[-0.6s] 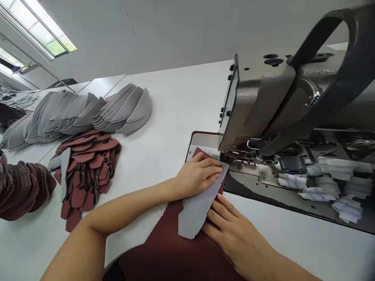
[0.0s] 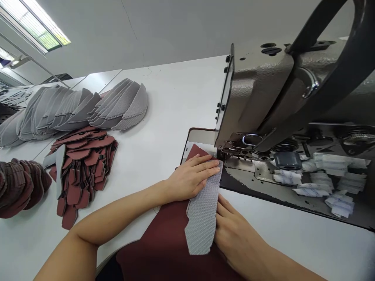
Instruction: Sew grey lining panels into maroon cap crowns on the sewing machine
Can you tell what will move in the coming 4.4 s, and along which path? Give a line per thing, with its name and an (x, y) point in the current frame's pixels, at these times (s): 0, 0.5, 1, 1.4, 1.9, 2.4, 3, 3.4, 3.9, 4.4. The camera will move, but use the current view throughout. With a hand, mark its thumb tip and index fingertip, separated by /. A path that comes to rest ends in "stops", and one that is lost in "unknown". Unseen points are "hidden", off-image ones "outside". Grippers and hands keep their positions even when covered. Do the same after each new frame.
large maroon crown piece: (167, 242) (173, 241) (176, 243) (178, 246) (178, 244) (179, 239) (189, 220) (190, 206) (190, 199) (189, 202)
notched grey and maroon panel: (204, 209) (208, 203) (210, 203) (211, 205) (214, 166) (214, 159) (215, 157) (218, 161) (219, 163) (212, 141)
left hand: (205, 178)/(220, 171) (208, 171)/(221, 165) (210, 168)/(222, 163) (230, 181)/(217, 168) (204, 189)/(220, 187) (209, 178)/(219, 179) (213, 170)/(222, 174) (215, 164)/(220, 172) (215, 162)/(221, 172) (215, 162)/(222, 165)
right hand: (206, 227)/(194, 223) (213, 222)/(203, 220) (216, 221)/(202, 216) (223, 221)/(207, 222) outside/(192, 263) outside/(192, 236) outside/(209, 260) (222, 252)/(200, 237) (220, 242)/(198, 226) (213, 240)/(193, 224)

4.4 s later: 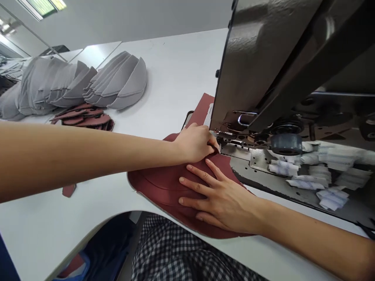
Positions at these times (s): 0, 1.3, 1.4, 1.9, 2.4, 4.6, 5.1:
large maroon crown piece: (179, 183) (191, 166) (188, 168) (184, 162) (184, 135) hidden (175, 119)
notched grey and maroon panel: (210, 125) (209, 116) (209, 116) (210, 112) (212, 108) hidden (205, 105)
left hand: (210, 148)/(217, 151) (214, 146)/(215, 150) (214, 147)/(212, 152) stops
right hand: (197, 218)/(180, 203) (185, 189)/(176, 174) (183, 188)/(175, 172) (180, 176)/(178, 166) (178, 171)/(177, 162) unknown

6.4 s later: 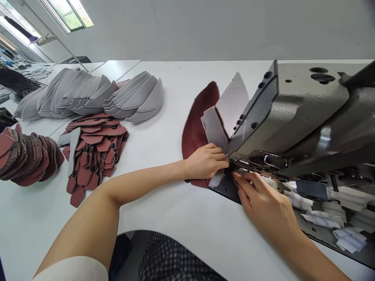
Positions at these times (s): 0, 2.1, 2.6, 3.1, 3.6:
large maroon crown piece: (196, 125) (185, 180) (171, 183) (171, 182) (172, 188)
notched grey and maroon panel: (215, 130) (207, 165) (198, 166) (199, 165) (192, 165)
left hand: (222, 163)/(224, 167) (185, 227)/(192, 181) (174, 229)/(185, 199) (174, 229)/(186, 201) (174, 230)/(187, 202)
right hand: (247, 186)/(238, 179) (210, 202)/(200, 182) (194, 207)/(191, 184) (198, 197)/(194, 184) (202, 202)/(195, 194)

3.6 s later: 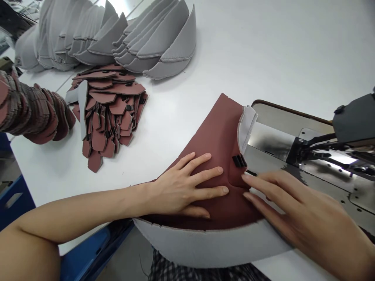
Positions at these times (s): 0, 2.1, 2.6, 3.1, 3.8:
large maroon crown piece: (214, 172) (226, 151) (226, 151) (260, 164) (319, 130)
notched grey and maroon panel: (243, 144) hidden hidden (309, 117) (291, 146)
rounded grey and maroon panel: hidden outside outside hidden (249, 167)
left hand: (209, 218)/(227, 190) outside outside unknown

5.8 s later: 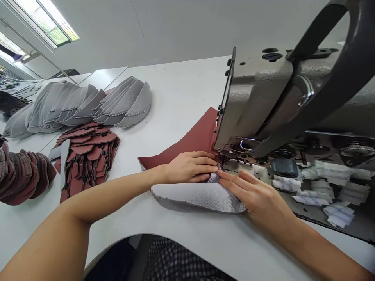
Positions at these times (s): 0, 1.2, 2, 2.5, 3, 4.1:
large maroon crown piece: (192, 147) (192, 137) (191, 138) (192, 139) (197, 137) (189, 142)
rounded grey and maroon panel: (199, 194) (204, 178) (205, 179) (205, 179) (224, 185) (202, 165)
left hand: (210, 178)/(218, 172) (211, 166)/(219, 166) (211, 165)/(219, 166) (211, 168)/(219, 167) (225, 184)/(221, 181) (216, 181)/(218, 176)
right hand: (245, 186)/(221, 181) (253, 185)/(223, 173) (252, 185)/(223, 175) (250, 184)/(223, 175) (245, 187)/(220, 172) (224, 204)/(208, 193)

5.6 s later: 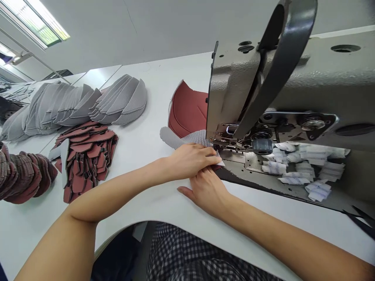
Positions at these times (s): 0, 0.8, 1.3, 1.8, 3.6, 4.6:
large maroon crown piece: (189, 111) (190, 110) (196, 101) (201, 95) (184, 126) (184, 127)
rounded grey and maroon panel: (190, 140) (187, 143) (189, 132) (191, 126) (173, 161) (174, 165)
small white label: hidden hidden hidden hidden (251, 172) (230, 176)
left hand: (208, 164)/(217, 163) (203, 169)/(212, 170) (200, 152)/(210, 159) (205, 145)/(212, 149) (217, 177)/(225, 162) (237, 177)/(228, 169)
right hand: (178, 188)/(187, 168) (231, 170)/(218, 168) (230, 163)/(214, 158) unknown

